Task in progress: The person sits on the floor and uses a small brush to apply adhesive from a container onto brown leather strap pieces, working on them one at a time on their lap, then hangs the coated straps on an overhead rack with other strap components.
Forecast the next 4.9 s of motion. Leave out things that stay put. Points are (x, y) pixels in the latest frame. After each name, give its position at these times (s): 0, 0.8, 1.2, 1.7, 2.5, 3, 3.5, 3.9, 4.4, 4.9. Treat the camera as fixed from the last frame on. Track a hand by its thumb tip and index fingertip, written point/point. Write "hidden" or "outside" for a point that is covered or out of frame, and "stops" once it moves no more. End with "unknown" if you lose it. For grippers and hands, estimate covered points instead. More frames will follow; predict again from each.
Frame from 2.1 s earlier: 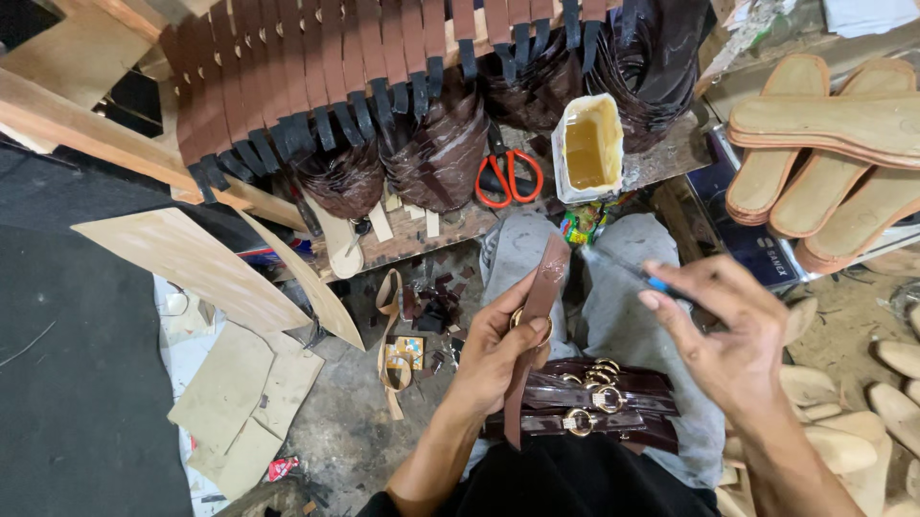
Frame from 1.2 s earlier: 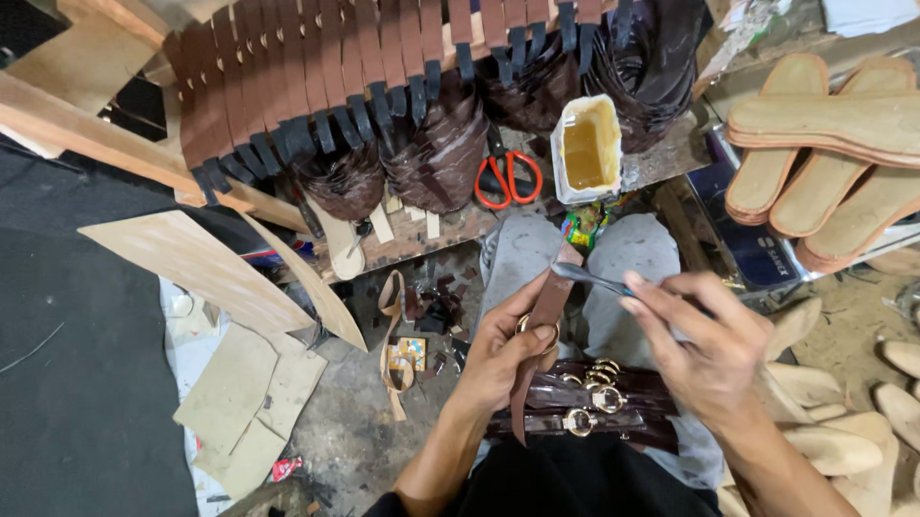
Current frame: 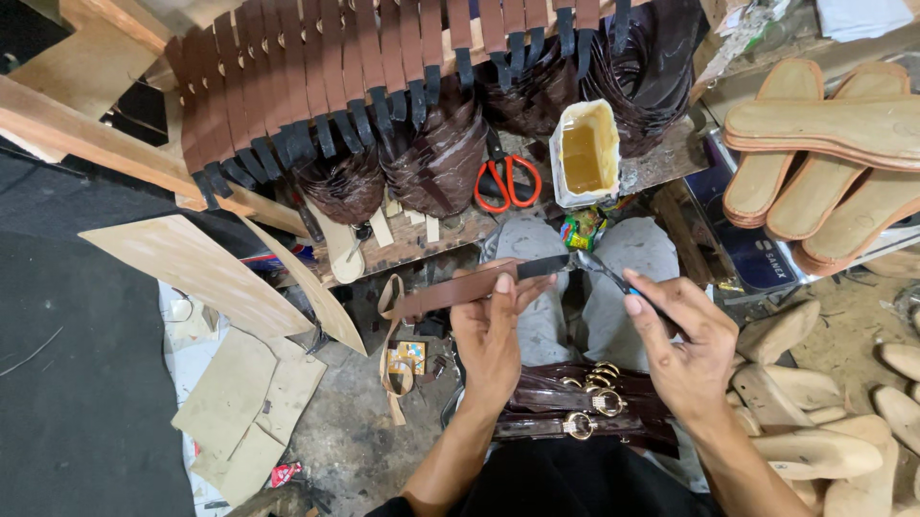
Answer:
small glue brush: (621, 284) (625, 271) (635, 278) (605, 292) (724, 290) (807, 344) (791, 342) (815, 336) (777, 326) (722, 242)
brown leather strap with gold ring: (474, 286) (491, 281) (489, 284) (478, 300) (561, 95) outside outside stops
brown leather strap with gold ring: hidden hidden hidden hidden hidden hidden hidden hidden (616, 389) (573, 323)
left hand: (504, 278)/(513, 265) (509, 282)/(514, 271) (510, 281)/(515, 268) (512, 290)/(515, 278) (555, 180)/(537, 105) outside outside (626, 417)/(633, 373) (595, 392)/(599, 386) (587, 363)/(574, 317)
right hand: (630, 297)/(633, 268) (638, 286)/(645, 262) (645, 293)/(648, 268) (633, 306)/(634, 281) (727, 306)/(737, 283) (808, 363)/(820, 345) (791, 359)/(802, 339) (814, 364)/(827, 336) (788, 352)/(778, 330) (723, 259)/(731, 233)

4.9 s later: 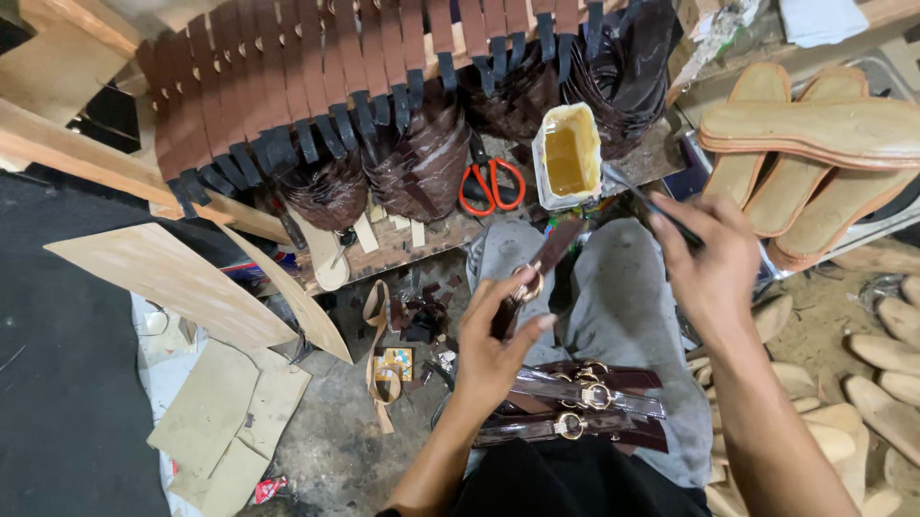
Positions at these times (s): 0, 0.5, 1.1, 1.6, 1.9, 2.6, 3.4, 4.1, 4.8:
small glue brush: (654, 207) (581, 168) (636, 247) (569, 292) (566, 283) (587, 267) (586, 304) (578, 281) (553, 285)
brown leather strap with gold ring: (528, 281) (469, 317) (505, 322) (501, 340) (500, 341) (492, 339) (490, 301) (427, 283) (432, 288)
left hand: (541, 318)/(528, 276) (478, 327)/(476, 302) (517, 315)/(506, 279) (518, 329)/(510, 279) (518, 331)/(510, 278) (514, 328)/(512, 274) (535, 328)/(530, 299) (442, 289)/(451, 272) (446, 293)/(445, 275)
right hand: (655, 222)/(661, 199) (588, 168)/(596, 164) (643, 258)/(647, 240) (594, 301)/(594, 279) (592, 292)/(590, 269) (606, 271)/(608, 261) (555, 326)/(556, 307) (593, 293)/(593, 265) (569, 301)/(568, 271)

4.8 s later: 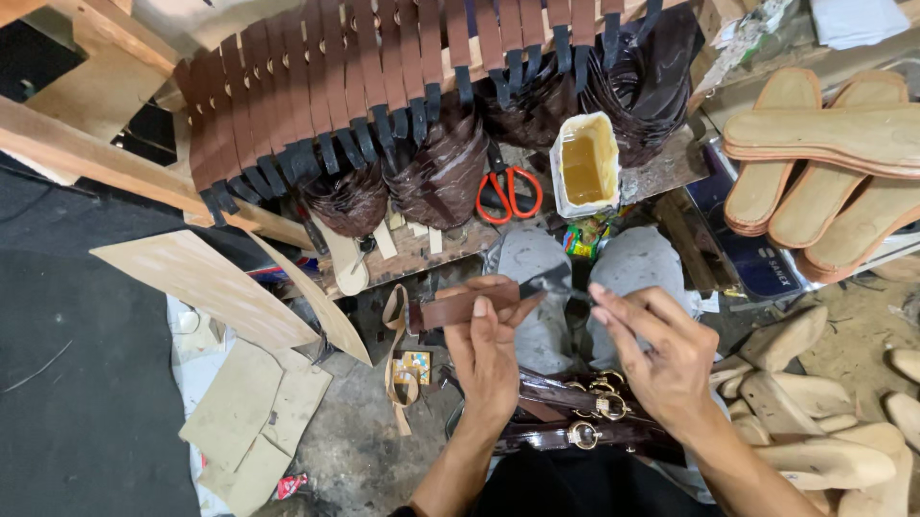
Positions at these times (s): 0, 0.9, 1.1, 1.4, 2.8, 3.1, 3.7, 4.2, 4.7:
small glue brush: (586, 297) (608, 280) (603, 303) (595, 302) (756, 320) (742, 327) (802, 270) (749, 284) (682, 290)
brown leather strap with gold ring: (471, 303) (476, 291) (477, 294) (466, 300) outside outside outside hidden hidden
left hand: (479, 304)/(479, 286) (462, 299)/(476, 280) (464, 298)/(478, 280) (484, 301)/(490, 286) outside outside (734, 390)/(713, 306) (539, 341)/(543, 305) (596, 442)/(607, 418)
right hand: (603, 313)/(602, 284) (615, 293)/(616, 268) (619, 304)/(620, 280) (613, 310)/(615, 285) (756, 341)/(766, 320) (743, 345)/(753, 325) (770, 295)/(786, 284) (755, 316)/(748, 293) (691, 301)/(686, 280)

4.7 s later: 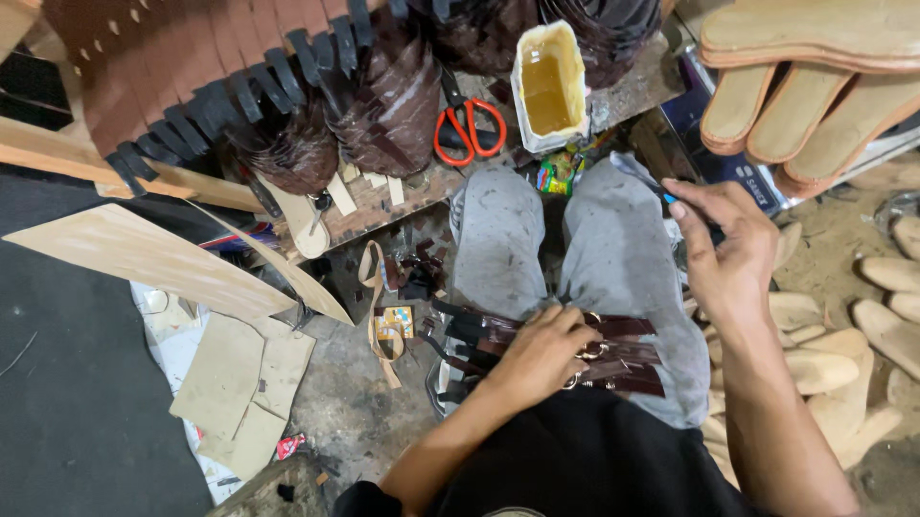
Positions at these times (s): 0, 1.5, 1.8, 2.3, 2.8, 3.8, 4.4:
small glue brush: (668, 198) (576, 228) (577, 221) (586, 203) (583, 192) (566, 235) (575, 223)
brown leather strap with gold ring: (582, 342) (512, 296) (503, 298) (499, 304) (506, 291) (432, 246) (427, 254)
left hand: (583, 363)/(594, 339) (522, 274)/(514, 223) (517, 277)/(510, 223) (508, 284)/(510, 224) (509, 271)/(499, 221) (443, 244)/(455, 232) (435, 252)/(442, 236)
right hand: (678, 209)/(673, 187) (600, 243)/(596, 217) (593, 232)/(589, 213) (604, 219)/(606, 197) (600, 213)/(602, 189) (581, 249)/(582, 215) (591, 237)/(592, 206)

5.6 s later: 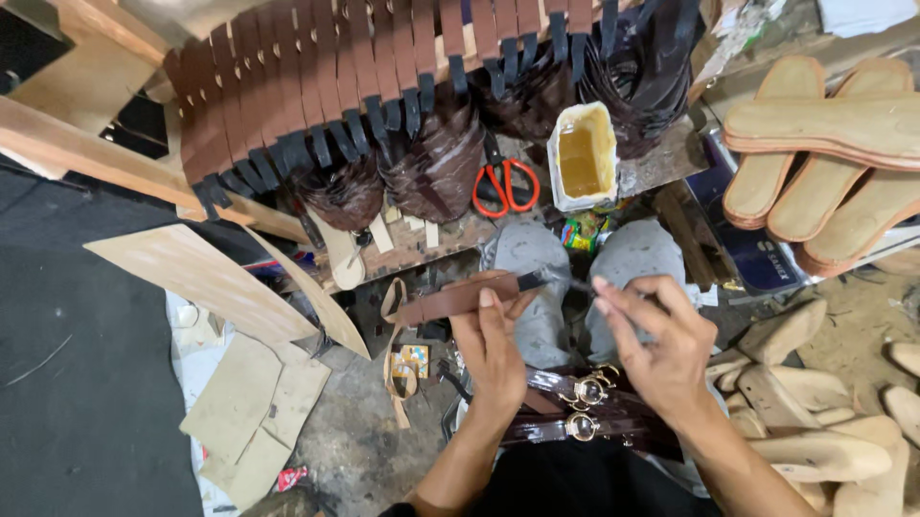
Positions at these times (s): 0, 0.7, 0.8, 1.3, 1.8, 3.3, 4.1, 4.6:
small glue brush: (589, 290) (659, 269) (667, 271) (702, 273) (714, 275) (610, 153) (590, 285) (595, 259)
brown leather strap with gold ring: (463, 297) (312, 248) (266, 227) (313, 67) (292, 86) stops
left hand: (483, 297)/(487, 282) (389, 278)/(344, 234) (335, 265)/(300, 206) (296, 106)/(320, 74) (249, 94)/(267, 56) (529, 322)/(515, 291) (543, 308)/(542, 271) (540, 315)/(536, 268)
right hand: (612, 308)/(609, 282) (664, 284)/(669, 267) (669, 284)/(675, 267) (707, 293)/(716, 278) (722, 303)/(731, 287) (623, 176)/(627, 172) (611, 296)/(612, 273) (612, 277)/(617, 259)

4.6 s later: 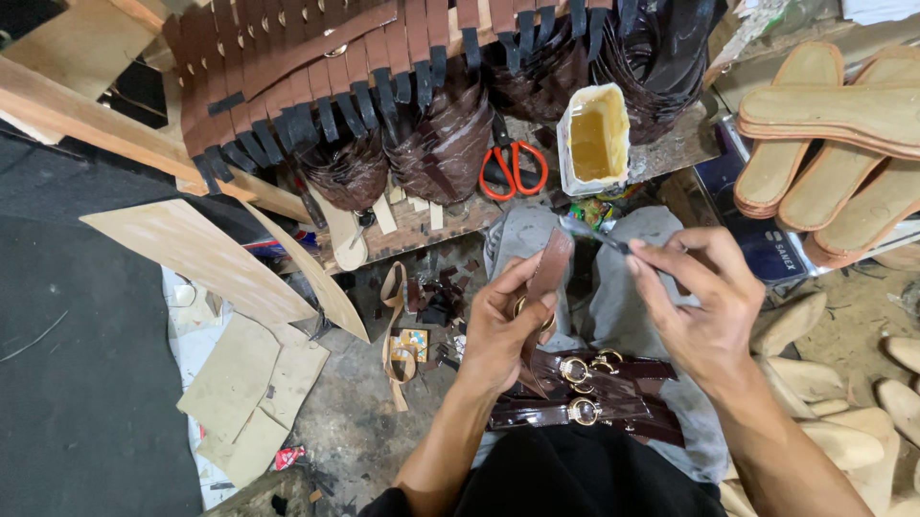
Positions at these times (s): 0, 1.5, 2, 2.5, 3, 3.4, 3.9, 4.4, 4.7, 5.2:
small glue brush: (614, 244) (617, 290) (584, 282) (590, 271) (597, 277) (581, 282) (588, 282) (611, 262) (645, 270) (694, 274)
brown leather strap with gold ring: (539, 299) (521, 287) (477, 277) (472, 277) (469, 282) (470, 279) (471, 281) (453, 272) (326, 242) (243, 85)
left hand: (554, 300)/(552, 253) (561, 294)/(562, 284) (502, 271)/(512, 260) (494, 272)/(504, 263) (499, 273)/(503, 266) (489, 269)/(499, 268) (501, 272)/(510, 269) (489, 266)/(488, 260) (389, 261)/(364, 233) (226, 76)/(237, 111)
right hand: (631, 264)/(637, 245) (597, 304)/(602, 287) (603, 293)/(602, 268) (607, 284)/(608, 259) (610, 281)/(614, 256) (599, 290)/(604, 264) (602, 288)/(606, 264) (614, 273)/(621, 250) (647, 280)/(653, 258) (692, 283)/(700, 268)

